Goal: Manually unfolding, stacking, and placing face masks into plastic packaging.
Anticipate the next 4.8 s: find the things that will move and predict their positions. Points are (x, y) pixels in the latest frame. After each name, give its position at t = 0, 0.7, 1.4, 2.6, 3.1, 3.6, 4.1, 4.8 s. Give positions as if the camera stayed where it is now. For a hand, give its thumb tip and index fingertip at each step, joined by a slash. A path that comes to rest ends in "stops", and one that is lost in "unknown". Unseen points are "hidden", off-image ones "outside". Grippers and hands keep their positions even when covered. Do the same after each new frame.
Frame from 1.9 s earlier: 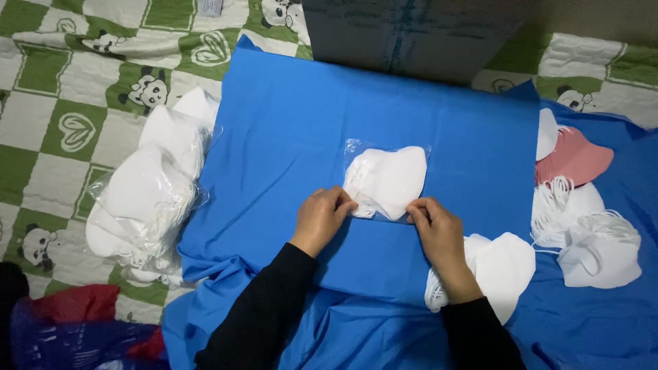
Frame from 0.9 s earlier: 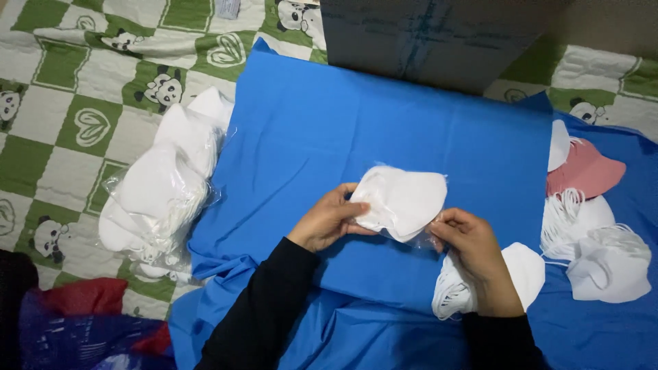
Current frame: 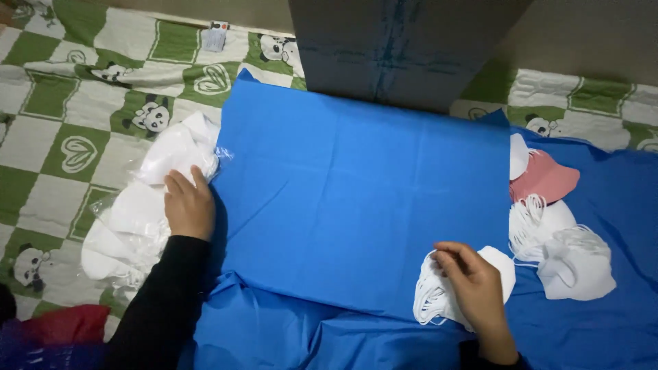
white face mask: hidden (478, 285) (477, 290) (479, 291) (411, 293) (393, 247) (377, 225) (377, 223)
left hand: (194, 186)/(190, 167) (365, 235)/(366, 212) (359, 228)/(363, 211) (367, 236)/(372, 219) (403, 297)/(410, 263) (369, 250)/(370, 247) (342, 214)/(341, 209) (336, 215)/(333, 207)
right hand: (439, 258)/(436, 246) (486, 268)/(495, 247) (484, 285)/(489, 251) (489, 289)/(505, 277) (425, 291)/(436, 289) (427, 267)/(432, 244) (403, 236)/(403, 216) (400, 238)/(398, 220)

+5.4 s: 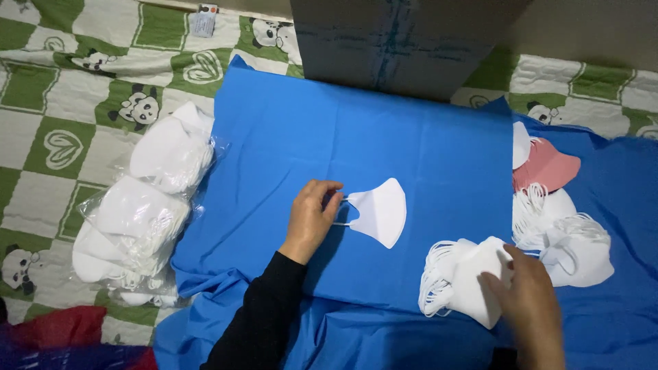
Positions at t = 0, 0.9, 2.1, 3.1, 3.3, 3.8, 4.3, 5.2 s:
white face mask: (480, 280) (476, 286) (375, 214) (374, 215) (375, 215) (369, 211) stops
white face mask: hidden hidden hidden hidden hidden (483, 279) (481, 280) (437, 299)
left hand: (340, 197)/(339, 187) (353, 214)/(356, 203) (344, 202)/(345, 194) (331, 208)/(326, 202) (332, 211)/(327, 202) (360, 218)/(363, 208) (378, 239)/(380, 232) (407, 284)/(407, 281)
right hand: (484, 279)/(506, 250) (478, 289)/(494, 282) (405, 226)/(407, 205) (394, 230)/(395, 210) (395, 231)/(395, 209) (478, 289)/(501, 262) (471, 290)/(499, 263) (459, 283)/(460, 276)

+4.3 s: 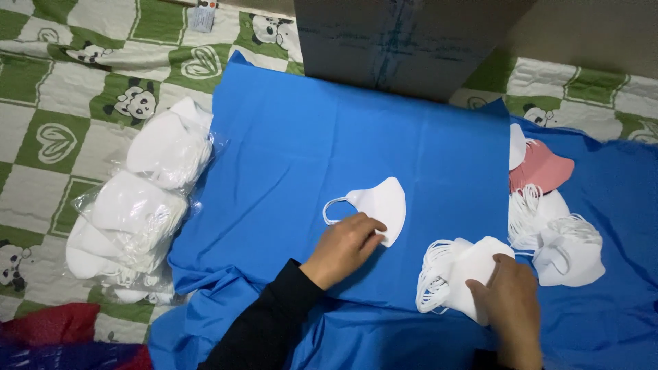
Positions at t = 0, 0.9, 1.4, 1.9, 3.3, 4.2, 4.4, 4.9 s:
white face mask: (478, 277) (434, 298) (396, 217) (378, 210) (376, 205) stops
white face mask: hidden hidden hidden hidden (478, 274) (480, 277) (476, 277) (428, 279)
left hand: (378, 237)/(381, 230) (407, 281)/(407, 278) (349, 210)/(351, 195) (335, 208)/(338, 196) (365, 235)/(363, 233) (386, 273)/(386, 268) (386, 273)/(386, 266) (404, 284)/(400, 279)
right hand: (469, 287)/(496, 261) (457, 281)/(458, 274) (425, 240)/(433, 212) (401, 225)/(404, 203) (467, 288)/(488, 256) (466, 292)/(499, 262) (468, 290)/(491, 262) (435, 291)/(453, 245)

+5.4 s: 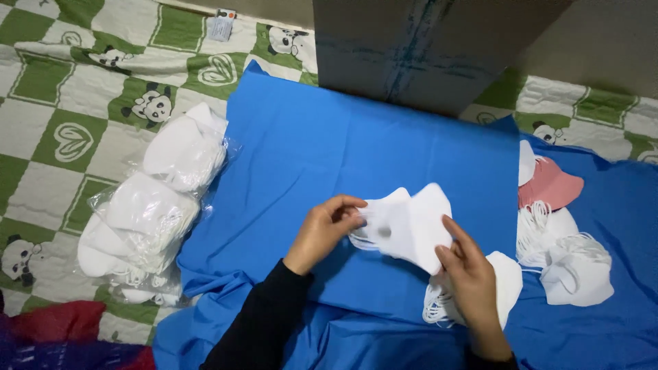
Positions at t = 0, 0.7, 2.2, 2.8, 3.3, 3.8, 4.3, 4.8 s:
white face mask: (416, 228) (391, 220) (391, 217) (391, 217) (391, 217) hidden hidden hidden
white face mask: hidden hidden (486, 290) (457, 295) (412, 255) (396, 220) (391, 221) (389, 222)
left hand: (362, 222)/(365, 207) (341, 218)/(343, 204) (389, 301)/(384, 299) (415, 286)/(413, 250) (393, 260)/(390, 247) (349, 215)/(350, 204) (345, 217)/(346, 207) (342, 213)/(340, 208)
right hand: (438, 253)/(446, 221) (407, 242)/(409, 217) (470, 298)/(501, 275) (463, 302)/(468, 267) (436, 280)/(440, 251) (415, 239)/(422, 217) (409, 242)/(413, 221) (404, 242)/(408, 219)

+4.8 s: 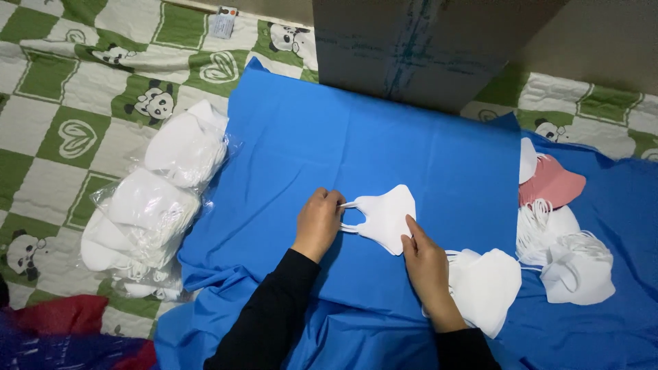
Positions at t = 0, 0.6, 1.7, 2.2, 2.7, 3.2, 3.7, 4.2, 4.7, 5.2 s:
white face mask: hidden (486, 288) (478, 291) (425, 276) (408, 225) (396, 219) stops
left hand: (341, 210)/(340, 205) (394, 276)/(384, 272) (398, 284)/(392, 278) (405, 279)/(402, 274) (358, 215)/(359, 198) (348, 212)/(350, 200) (343, 213)/(346, 200) (347, 217)/(343, 201) (382, 243)/(386, 235) (389, 255)/(390, 247)
right hand: (404, 238)/(408, 216) (476, 296)/(499, 282) (476, 296)/(496, 255) (447, 292)/(459, 250) (425, 248)/(429, 224) (413, 237)/(418, 216) (409, 238)/(412, 217) (410, 238)/(416, 215) (484, 303)/(509, 285) (481, 299)/(504, 271)

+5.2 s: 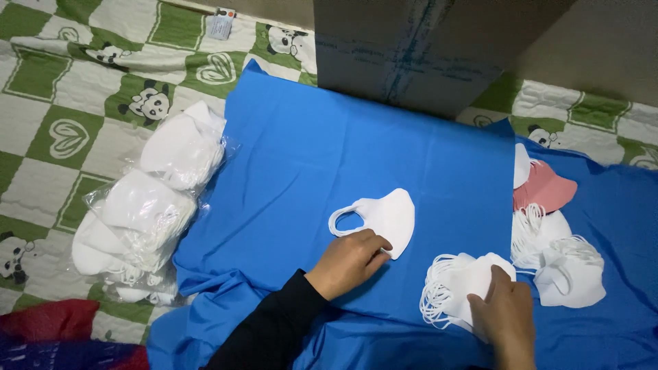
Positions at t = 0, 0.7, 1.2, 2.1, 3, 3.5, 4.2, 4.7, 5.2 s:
white face mask: (480, 291) (472, 292) (436, 279) (391, 218) (389, 220) (399, 213) (399, 213) (399, 213) hidden
white face mask: hidden hidden hidden hidden hidden (478, 285) (483, 287) (429, 246) (392, 228)
left hand: (384, 257)/(385, 249) (385, 256)/(386, 249) (403, 279)/(403, 266) (345, 213)/(348, 201) (348, 217)/(341, 197) (388, 250)/(391, 244) (391, 246)/(394, 239) (392, 250)/(392, 239) (352, 225)/(353, 214)
right hand: (473, 300)/(496, 272) (475, 302)/(494, 288) (459, 283)/(479, 249) (410, 228)/(411, 211) (415, 239)/(418, 215) (472, 293)/(500, 270) (497, 287)/(508, 260) (454, 245)/(449, 233) (411, 244)/(414, 223)

